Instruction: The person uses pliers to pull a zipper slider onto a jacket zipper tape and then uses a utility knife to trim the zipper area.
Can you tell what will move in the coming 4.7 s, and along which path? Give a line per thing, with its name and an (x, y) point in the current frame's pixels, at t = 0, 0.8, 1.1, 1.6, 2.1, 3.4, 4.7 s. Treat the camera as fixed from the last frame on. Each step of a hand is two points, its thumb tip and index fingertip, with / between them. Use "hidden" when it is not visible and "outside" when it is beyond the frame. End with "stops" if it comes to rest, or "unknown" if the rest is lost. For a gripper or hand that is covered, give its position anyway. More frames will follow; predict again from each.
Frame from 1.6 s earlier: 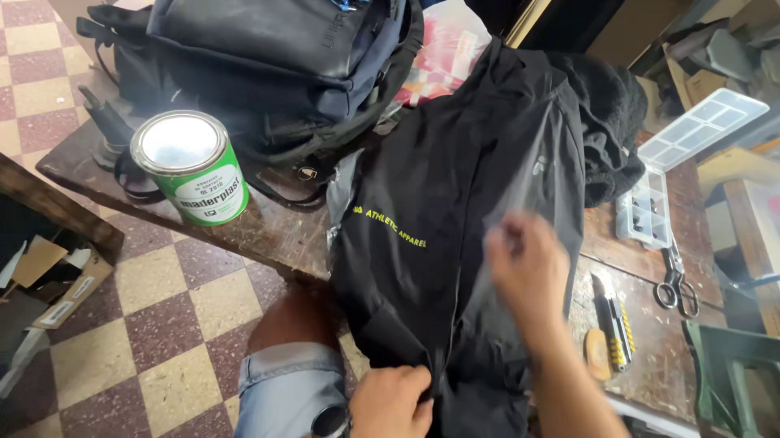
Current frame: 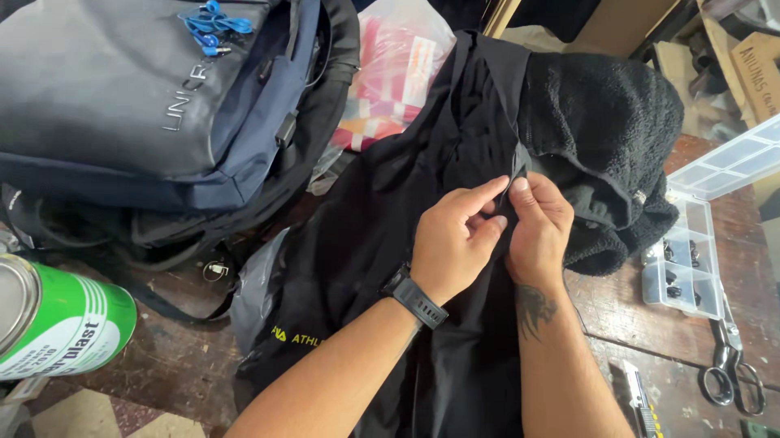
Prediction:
black athletic jacket: (408, 268) (436, 303) (427, 319) (425, 351) (434, 308) (442, 321) (440, 319)
left hand: (498, 217)/(506, 179) (430, 431)/(430, 393) outside/(426, 425) outside (496, 371)/(469, 377) outside outside
right hand: (517, 177)/(507, 181) (590, 191)/(578, 194) outside outside outside outside outside

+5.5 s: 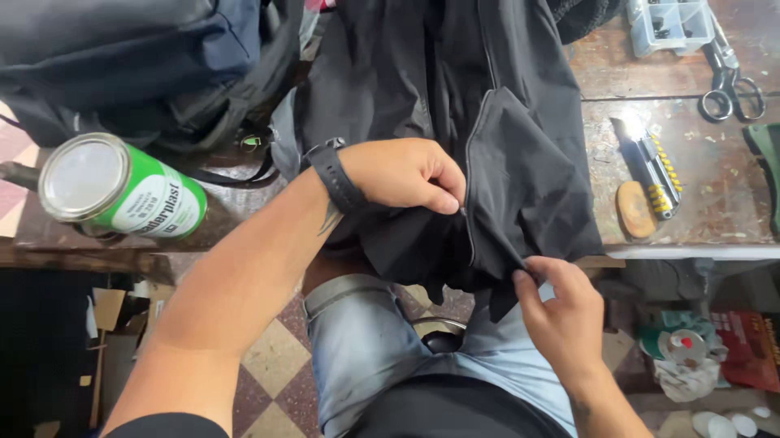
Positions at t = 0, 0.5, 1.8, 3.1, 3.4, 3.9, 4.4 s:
left hand: (451, 207)/(448, 215) (457, 213)/(461, 221) (474, 234)/(473, 239) (500, 229)/(477, 240) (484, 223)/(471, 236) (494, 204)/(492, 218) (491, 195)/(490, 211)
right hand: (525, 273)/(529, 262) (595, 247)/(596, 237) (471, 249)/(473, 252) (492, 244)/(495, 266) (514, 227)/(501, 247) (488, 227)/(500, 253) (489, 229)/(493, 251)

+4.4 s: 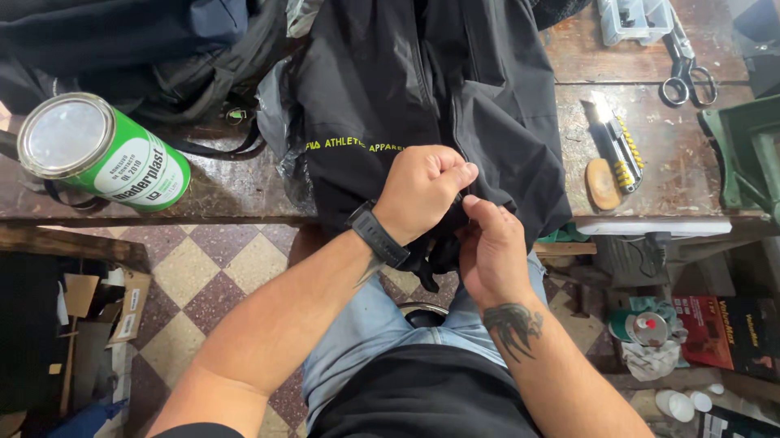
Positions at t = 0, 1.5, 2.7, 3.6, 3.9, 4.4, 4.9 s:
left hand: (467, 164)/(466, 180) (506, 203)/(509, 213) (520, 193)/(517, 213) (520, 188)/(513, 208) (503, 189)/(504, 205) (493, 190)/(502, 206) (496, 192)/(502, 208)
right hand: (465, 198)/(468, 219) (534, 228)/(506, 255) (533, 212)/(523, 216) (525, 206)/(516, 213) (520, 205)/(514, 209) stops

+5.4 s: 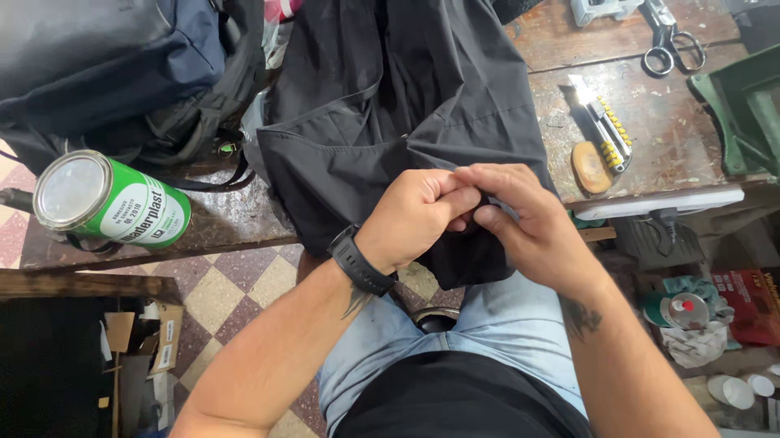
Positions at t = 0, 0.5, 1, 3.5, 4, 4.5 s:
black athletic jacket: (402, 105) (400, 106) (401, 91) hidden hidden (425, 58)
left hand: (478, 191)/(483, 202) (454, 178)/(466, 186) (486, 184)/(491, 181) unknown
right hand: (473, 209)/(467, 169) (463, 197)/(471, 195) (491, 192)/(500, 174) unknown

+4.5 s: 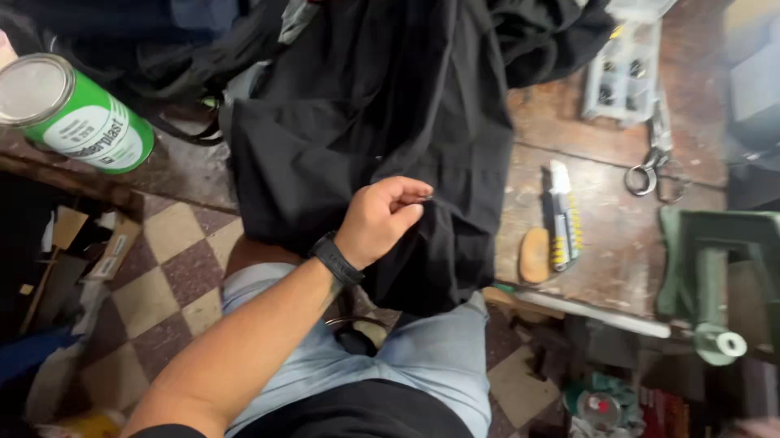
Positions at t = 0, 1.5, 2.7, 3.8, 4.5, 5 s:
black athletic jacket: (378, 122) (331, 160) (353, 161) (367, 166) stops
red-handled pliers: hidden (435, 351) (414, 369) (419, 374) (417, 375) (411, 372)
left hand: (421, 209)/(433, 191) (387, 274)/(407, 269) (405, 272)/(404, 274) (409, 291)/(419, 294) (421, 293)/(410, 298) (419, 281)/(380, 292)
right hand: outside/(645, 404) (438, 416)/(411, 363) outside/(391, 379) outside/(389, 384) outside/(396, 399) outside/(385, 403)

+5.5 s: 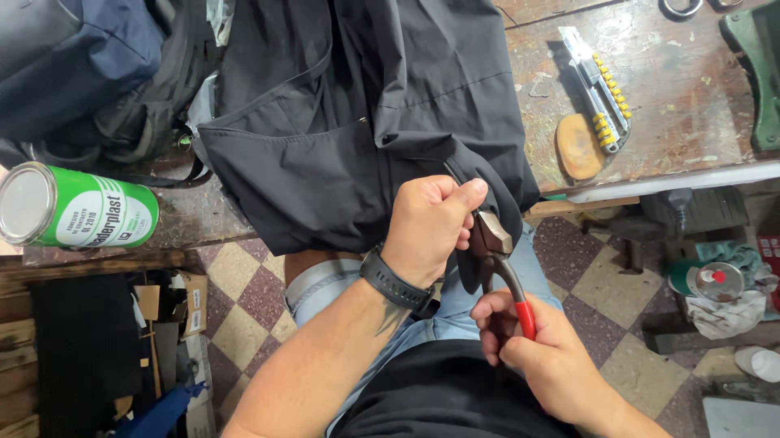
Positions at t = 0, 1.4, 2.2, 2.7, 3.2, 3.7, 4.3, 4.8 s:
black athletic jacket: (362, 88) (366, 85) (366, 90) (346, 89) (345, 81) (351, 84) (361, 73) (319, 55)
red-handled pliers: (501, 286) (515, 291) (558, 304) (714, 134) (712, 119) (660, 94) (613, 47) outside
left hand: (481, 185)/(460, 219) (487, 183)/(445, 219) (470, 159)/(454, 188) (458, 168)/(443, 194) (439, 204)/(451, 188) (456, 281)/(452, 283) outside outside
right hand: (508, 357)/(478, 320) (518, 363)/(493, 327) (562, 365)/(521, 327) (715, 189)/(707, 188) (749, 179)/(753, 177) (664, 130)/(671, 86) outside outside

